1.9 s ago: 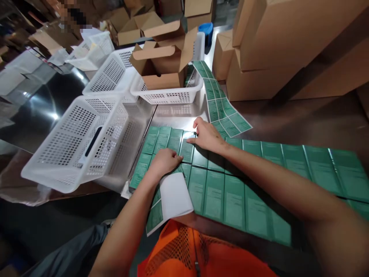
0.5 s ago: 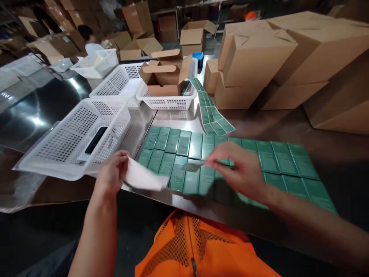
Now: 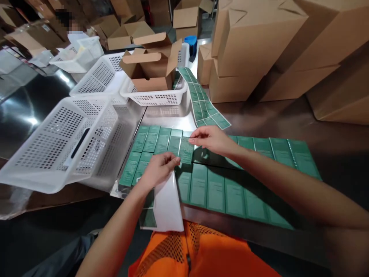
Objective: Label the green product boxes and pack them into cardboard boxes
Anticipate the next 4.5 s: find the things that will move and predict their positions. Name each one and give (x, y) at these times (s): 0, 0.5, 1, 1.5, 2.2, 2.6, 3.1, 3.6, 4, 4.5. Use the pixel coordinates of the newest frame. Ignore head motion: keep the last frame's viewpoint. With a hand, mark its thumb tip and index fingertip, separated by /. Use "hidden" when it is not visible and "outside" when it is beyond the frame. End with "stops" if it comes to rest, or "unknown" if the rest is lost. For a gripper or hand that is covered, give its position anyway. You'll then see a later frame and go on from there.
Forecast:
partly used sheet of green labels: (163, 204) (170, 193) (171, 193) (167, 187) (136, 187) (135, 183) (131, 208) (135, 212) (137, 248) (153, 253)
left hand: (182, 158)/(177, 167) (185, 153)/(178, 162) (183, 154)/(179, 161) (163, 143)/(163, 157) (74, 166)/(90, 160) (119, 191)/(119, 178) (117, 196)/(115, 191) (117, 185)/(117, 182) (169, 191)/(171, 186) (176, 193)/(168, 204)
right hand: (188, 140)/(190, 141) (188, 138)/(191, 140) (188, 139)/(192, 141) (185, 145)/(189, 138) (157, 199)/(162, 175) (154, 195)/(147, 181) (165, 197)/(162, 192) unknown

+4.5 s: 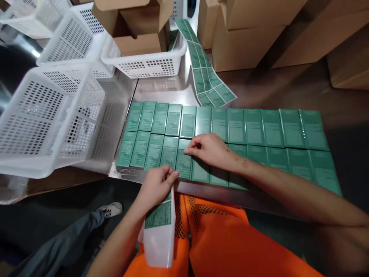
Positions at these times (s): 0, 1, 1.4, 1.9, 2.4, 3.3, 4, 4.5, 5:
partly used sheet of green labels: (159, 227) (158, 205) (150, 184) (145, 212) (171, 236) (173, 237) (178, 203) (175, 203) (145, 234)
green label sticker: hidden hidden hidden (192, 197) (200, 164) (198, 165) (196, 160) stops
green label sticker: hidden hidden hidden hidden hidden hidden (169, 173) (171, 167) (229, 161)
left hand: (178, 171)/(171, 182) (149, 154)/(152, 163) (128, 148)/(130, 168) (143, 144)/(151, 158) (198, 172)/(188, 184) (197, 174)/(189, 186) (165, 154)/(170, 166) (178, 159)/(174, 153) (175, 152)/(173, 160)
right hand: (184, 150)/(189, 152) (180, 159)/(186, 148) (169, 175)/(162, 173) (210, 193)/(207, 195) (206, 151)/(208, 152) (201, 155)/(208, 141) (195, 179)/(183, 173) (190, 187)/(179, 189) (272, 165)/(270, 165)

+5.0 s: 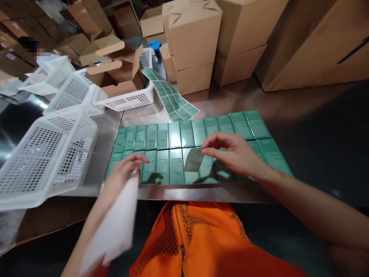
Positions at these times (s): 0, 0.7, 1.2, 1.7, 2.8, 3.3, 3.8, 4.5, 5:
partly used sheet of green labels: (115, 223) (173, 243) (178, 246) (169, 221) hidden (54, 159) stops
long sheet of green labels: (171, 99) (171, 99) (171, 99) (171, 99) (171, 99) (171, 99) (176, 91) (166, 169) (163, 180)
green label sticker: (193, 160) (190, 170) stops
left hand: (142, 157)/(144, 165) (187, 178)/(181, 188) (187, 178)/(182, 188) (161, 162)/(160, 172) unknown
right hand: (202, 151)/(204, 152) (191, 156)/(193, 158) (191, 157)/(194, 159) (187, 157)/(194, 147) unknown

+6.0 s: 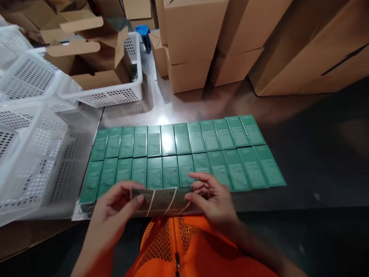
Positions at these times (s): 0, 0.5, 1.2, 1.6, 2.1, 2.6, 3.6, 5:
long sheet of green labels: (161, 201) (158, 197) (154, 193) (156, 192) (154, 195) (144, 189) (149, 195) (161, 214)
green label sticker: hidden (164, 196) (168, 139) stops
green label sticker: hidden hidden hidden hidden hidden hidden (148, 189) (184, 140)
right hand: (186, 191)/(186, 180) (188, 191)/(183, 198) (166, 128)/(171, 131) (167, 130)/(171, 132) (168, 133)/(171, 121) (148, 154)/(156, 141) (163, 202)/(157, 203) (181, 130)/(184, 132)

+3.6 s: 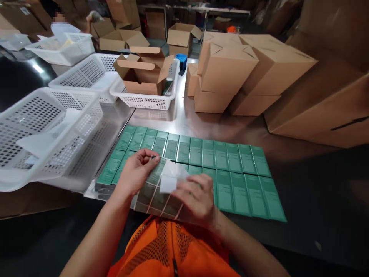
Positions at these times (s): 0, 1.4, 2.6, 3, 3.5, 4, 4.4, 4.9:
long sheet of green labels: (159, 192) (172, 206) (158, 209) (137, 207) (121, 195) (133, 212) (141, 193) (158, 227)
green label sticker: (171, 182) (195, 154) stops
green label sticker: hidden hidden hidden hidden hidden hidden (146, 165) (227, 191)
left hand: (162, 157)/(155, 157) (193, 159)/(188, 166) (178, 149)/(175, 146) (151, 157)/(147, 132) (125, 157)/(127, 131) (134, 155)/(134, 131) (142, 161)/(136, 136) (178, 175)/(178, 180)
right hand: (180, 196)/(173, 197) (197, 144)/(199, 146) (179, 170)/(183, 165) (157, 165)/(159, 158) (142, 158)/(138, 151) (148, 161)/(144, 156) (138, 187)/(137, 193) (233, 184)/(237, 186)

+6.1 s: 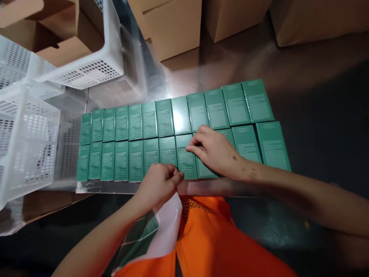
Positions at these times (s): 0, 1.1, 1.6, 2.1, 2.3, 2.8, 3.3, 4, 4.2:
long sheet of green labels: (150, 233) (111, 164) (103, 181) (106, 186) (107, 188) (135, 168) (142, 170) (146, 169) (142, 174)
green label sticker: hidden hidden hidden hidden (189, 166) (185, 104) (181, 114) (182, 117) (183, 117)
left hand: (182, 172)/(175, 184) (59, 136)/(76, 127) (75, 166)/(70, 169) unknown
right hand: (188, 147)/(193, 150) (134, 168)/(122, 147) (135, 166)/(133, 154) unknown

